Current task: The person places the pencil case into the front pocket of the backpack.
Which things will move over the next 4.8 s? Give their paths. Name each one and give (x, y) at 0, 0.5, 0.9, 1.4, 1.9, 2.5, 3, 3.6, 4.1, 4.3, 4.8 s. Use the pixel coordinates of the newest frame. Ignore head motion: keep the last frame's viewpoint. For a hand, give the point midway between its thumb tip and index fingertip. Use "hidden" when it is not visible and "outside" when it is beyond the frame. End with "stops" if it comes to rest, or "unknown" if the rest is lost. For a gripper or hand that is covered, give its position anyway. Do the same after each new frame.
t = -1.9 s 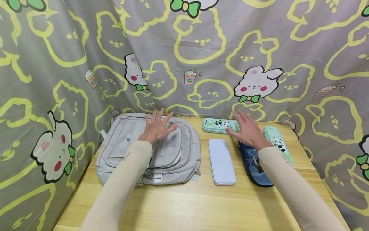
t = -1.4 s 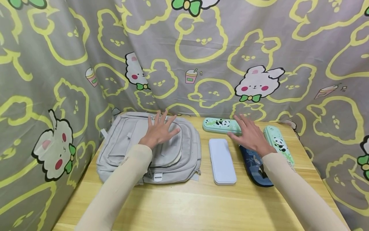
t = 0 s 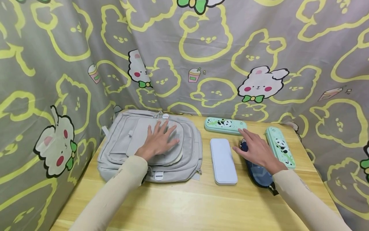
right hand: (238, 139) (235, 146) (229, 152) (223, 157) (220, 160) (219, 161) unknown

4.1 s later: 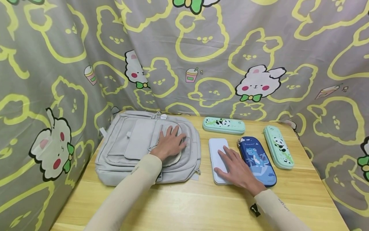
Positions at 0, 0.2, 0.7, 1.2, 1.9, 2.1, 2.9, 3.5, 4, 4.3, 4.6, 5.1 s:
left hand: (186, 139) (185, 139) (183, 136) (179, 132) (166, 124) (163, 123) (154, 118) (149, 118) stops

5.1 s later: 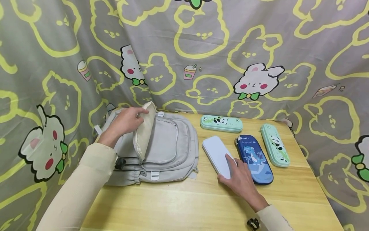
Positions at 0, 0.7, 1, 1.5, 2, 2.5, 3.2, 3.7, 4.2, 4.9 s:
light blue pencil case: (219, 158) (216, 152) (212, 151) (205, 149) (197, 149) (192, 147) (184, 148) (179, 149) (174, 151) (168, 152)
right hand: (224, 165) (222, 159) (219, 159) (213, 157) (203, 157) (200, 155) (192, 155) (187, 155) (182, 156) (174, 156)

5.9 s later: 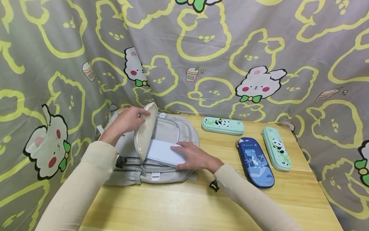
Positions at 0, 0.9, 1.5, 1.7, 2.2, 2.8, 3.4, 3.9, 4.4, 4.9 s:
light blue pencil case: (168, 154) (169, 154) (169, 154) (168, 154) (163, 153) (160, 152) stops
right hand: (174, 158) (179, 159) (181, 159) (179, 158) (174, 157) (170, 157) unknown

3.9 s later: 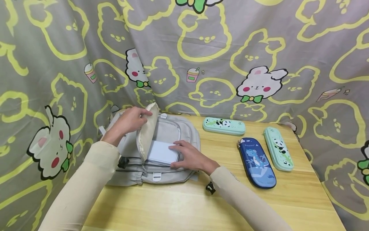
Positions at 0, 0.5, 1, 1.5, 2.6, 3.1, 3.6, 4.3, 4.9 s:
right hand: (170, 157) (173, 158) (173, 157) (173, 157) (165, 155) stops

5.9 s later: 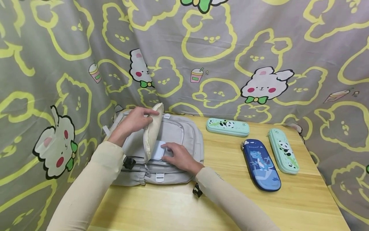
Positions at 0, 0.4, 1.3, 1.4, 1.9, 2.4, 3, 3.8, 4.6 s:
right hand: (161, 153) (161, 153) (185, 158) (189, 158) (209, 159) (219, 159) (228, 159) (243, 161) (255, 166)

